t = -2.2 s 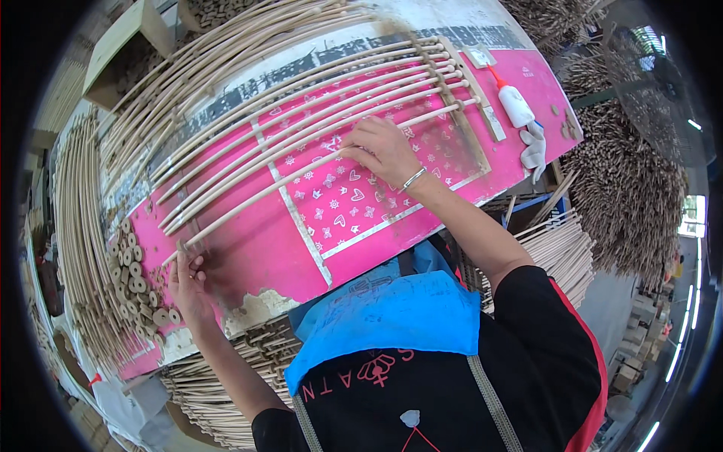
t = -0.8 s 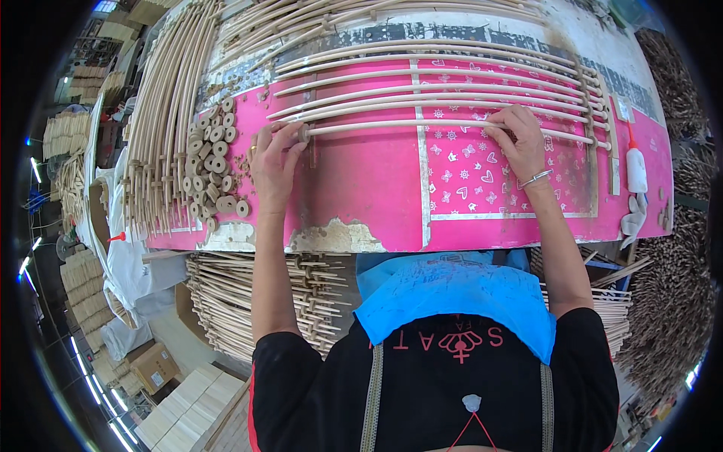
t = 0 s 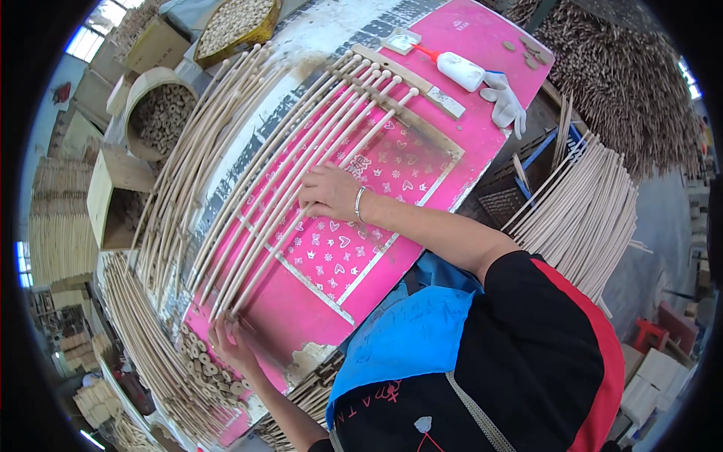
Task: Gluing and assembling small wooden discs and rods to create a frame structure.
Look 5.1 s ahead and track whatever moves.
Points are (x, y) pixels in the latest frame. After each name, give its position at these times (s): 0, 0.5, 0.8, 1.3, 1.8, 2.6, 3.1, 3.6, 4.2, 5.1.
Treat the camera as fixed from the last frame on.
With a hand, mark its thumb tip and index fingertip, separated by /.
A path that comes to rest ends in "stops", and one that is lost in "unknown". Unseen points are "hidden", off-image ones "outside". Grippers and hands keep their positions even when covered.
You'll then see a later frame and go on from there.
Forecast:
long ball-tipped wooden rod: (307, 208) (303, 213) (278, 257) (269, 428) hidden hidden hidden hidden hidden hidden
long ball-tipped wooden rod: (294, 195) (294, 195) (294, 195) (294, 195) (294, 195) (291, 205) (305, 227) (302, 234) (294, 235) (300, 216)
small wooden disc with hole: (232, 318) (232, 314) (223, 355) hidden hidden hidden hidden hidden hidden hidden
small wooden disc with hole: (247, 383) (247, 383) (247, 383) (247, 383) (247, 383) (247, 383) (247, 380) (236, 358) (236, 336) (227, 321)
left hand: (234, 325)/(222, 315) (243, 316)/(219, 303) (286, 295)/(261, 275) (294, 430)/(275, 432) (342, 433)/(338, 430) (262, 401)/(247, 400) (257, 379)/(243, 378) (235, 360)/(231, 349) (236, 336)/(235, 327) (235, 324)/(221, 314)
right hand: (309, 217)/(308, 207) (306, 215)/(306, 206) (303, 225)/(301, 219) (258, 325)/(241, 326) (278, 288)/(266, 289) (288, 217)/(285, 211) (304, 231)/(301, 226) (306, 228)/(300, 226) (298, 230)/(296, 225) (289, 229)/(291, 221)

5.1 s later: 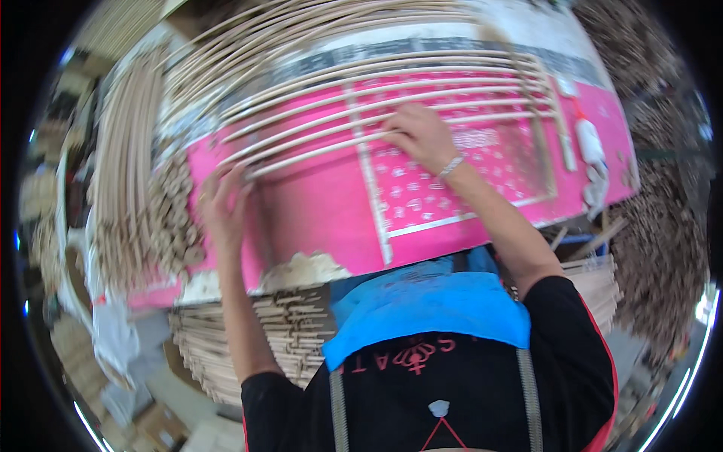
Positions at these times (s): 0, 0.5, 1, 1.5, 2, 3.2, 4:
long ball-tipped wooden rod: (390, 133) (381, 132) (382, 131) (384, 129) (223, 252) hidden hidden
long ball-tipped wooden rod: (386, 116) (386, 116) (386, 116) (386, 116) (386, 116) (359, 118) (381, 126)
left hand: (247, 186)/(241, 165) (256, 179)/(252, 160) (258, 179)/(252, 159) (259, 178)/(250, 156) (238, 306)/(214, 288) (258, 362)/(250, 363) (196, 239)/(193, 223)
right hand: (386, 136)/(392, 131) (392, 132)/(397, 123) (395, 131)/(401, 123) (398, 130)/(399, 123) (258, 257)/(238, 259) (358, 146)/(350, 137) (399, 124)/(401, 119)

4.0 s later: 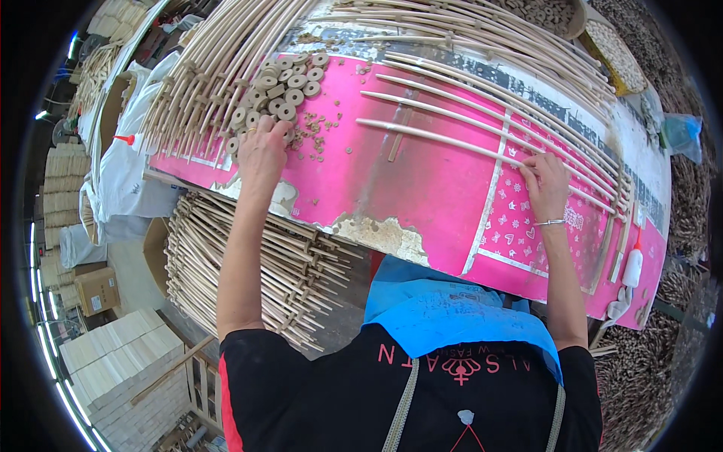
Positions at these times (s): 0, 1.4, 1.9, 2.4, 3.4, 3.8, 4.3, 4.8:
small wooden disc with hole: (287, 134) (317, 116) (350, 116) (380, 112) (394, 116) (393, 114) (395, 115) (380, 108)
left hand: (281, 142)/(289, 125) (317, 125)/(317, 106) (346, 115)/(350, 100) (384, 114)/(350, 77) (387, 126)/(395, 104) (384, 122)/(394, 101) (389, 125)/(398, 103) (375, 120)/(383, 97)

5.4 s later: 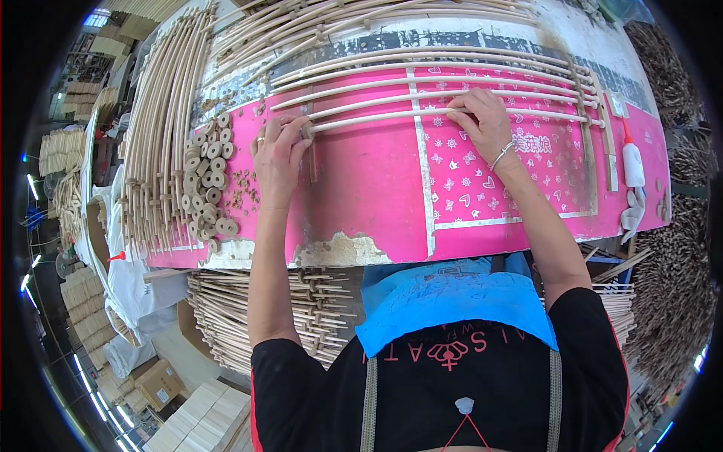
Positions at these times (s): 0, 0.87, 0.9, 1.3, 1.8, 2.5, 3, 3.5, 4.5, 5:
small wooden disc with hole: (307, 130) (279, 139) (278, 139) (278, 140) (277, 141) (281, 140) (283, 141) (280, 144) (274, 151) (274, 147)
white glue bottle with red nozzle: (633, 163) (633, 163) (633, 163) (630, 152) (635, 129) (634, 137) (612, 118) (376, 137) (506, 111) (624, 155)
left hand: (306, 142)/(303, 120) (273, 149)/(273, 129) (273, 150)/(274, 130) (273, 151)/(274, 130) (273, 153)/(274, 129) (274, 153)/(277, 132) (282, 150)/(279, 130) (282, 157)/(276, 133) (274, 162)/(274, 136) (269, 157)/(272, 132)
right hand: (449, 113)/(454, 108) (527, 112)/(536, 100) (556, 114)/(567, 103) (615, 158)/(634, 153) (629, 141)/(641, 126) (628, 145)/(639, 132) (608, 134)/(616, 103) (388, 159)/(377, 113) (494, 138)/(520, 103) (617, 158)/(634, 155)

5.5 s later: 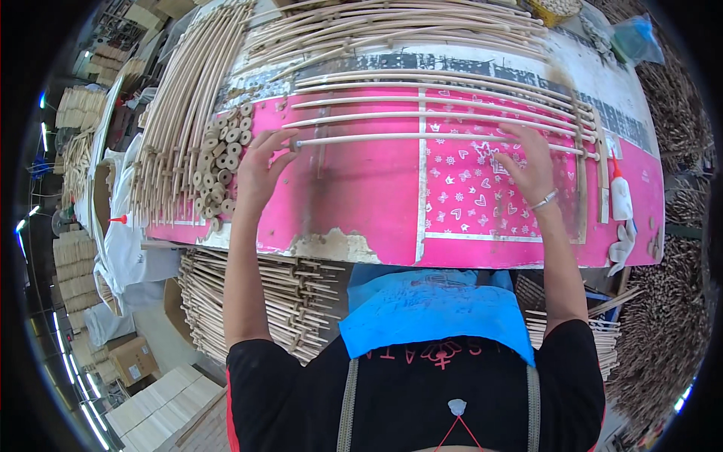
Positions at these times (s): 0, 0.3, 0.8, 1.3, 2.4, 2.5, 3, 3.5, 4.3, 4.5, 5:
long ball-tipped wooden rod: (441, 136) (442, 136) (447, 133) (445, 135) (462, 137) (462, 136) (451, 133) (460, 134) (447, 132) (462, 128) (516, 138)
small wooden disc with hole: (294, 144) (297, 143) (310, 136) (316, 135) (315, 134) (313, 133) (307, 132) (313, 131) (320, 136) (339, 133) (423, 129)
left hand: (293, 154)/(294, 130) (293, 154)/(296, 131) (309, 149)/(310, 126) (311, 144)/(313, 124) (307, 142)/(313, 121) (305, 141)/(310, 122) (303, 140)/(307, 120) (309, 142)/(312, 122) (358, 141)/(371, 108) (416, 139)/(437, 115) (431, 128)/(447, 117)
right hand: (503, 150)/(508, 126) (491, 143)/(493, 137) (489, 141)/(493, 139) (482, 140)/(486, 137) (471, 140)/(479, 136) (471, 140)/(479, 137) (457, 137)/(466, 134) (472, 135)/(478, 132) (450, 135)/(459, 129) (489, 135)/(493, 124) (579, 167)/(588, 154)

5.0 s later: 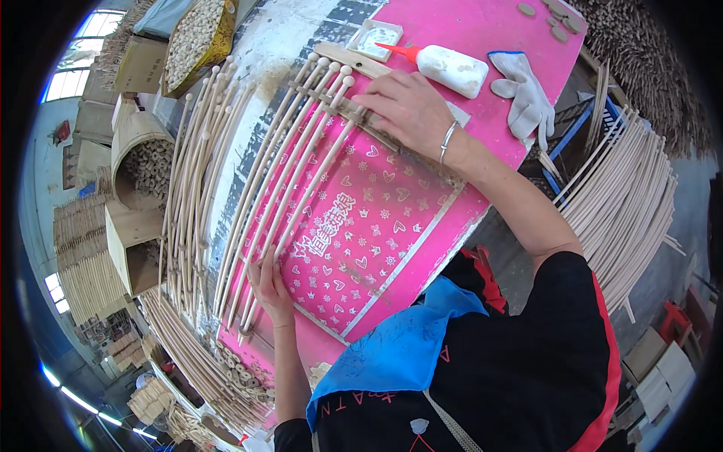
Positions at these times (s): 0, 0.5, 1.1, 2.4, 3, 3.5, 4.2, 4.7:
white glue bottle with red nozzle: (450, 69) (450, 69) (450, 69) (450, 69) (446, 66) (446, 119) (459, 105) (449, 66)
right hand: (378, 118)/(363, 99) (365, 131)/(355, 116) (370, 131)/(353, 115) (374, 126)/(361, 118) (447, 83)/(458, 49) (456, 138)/(459, 97) (470, 125)/(478, 87) (454, 79)/(462, 50)

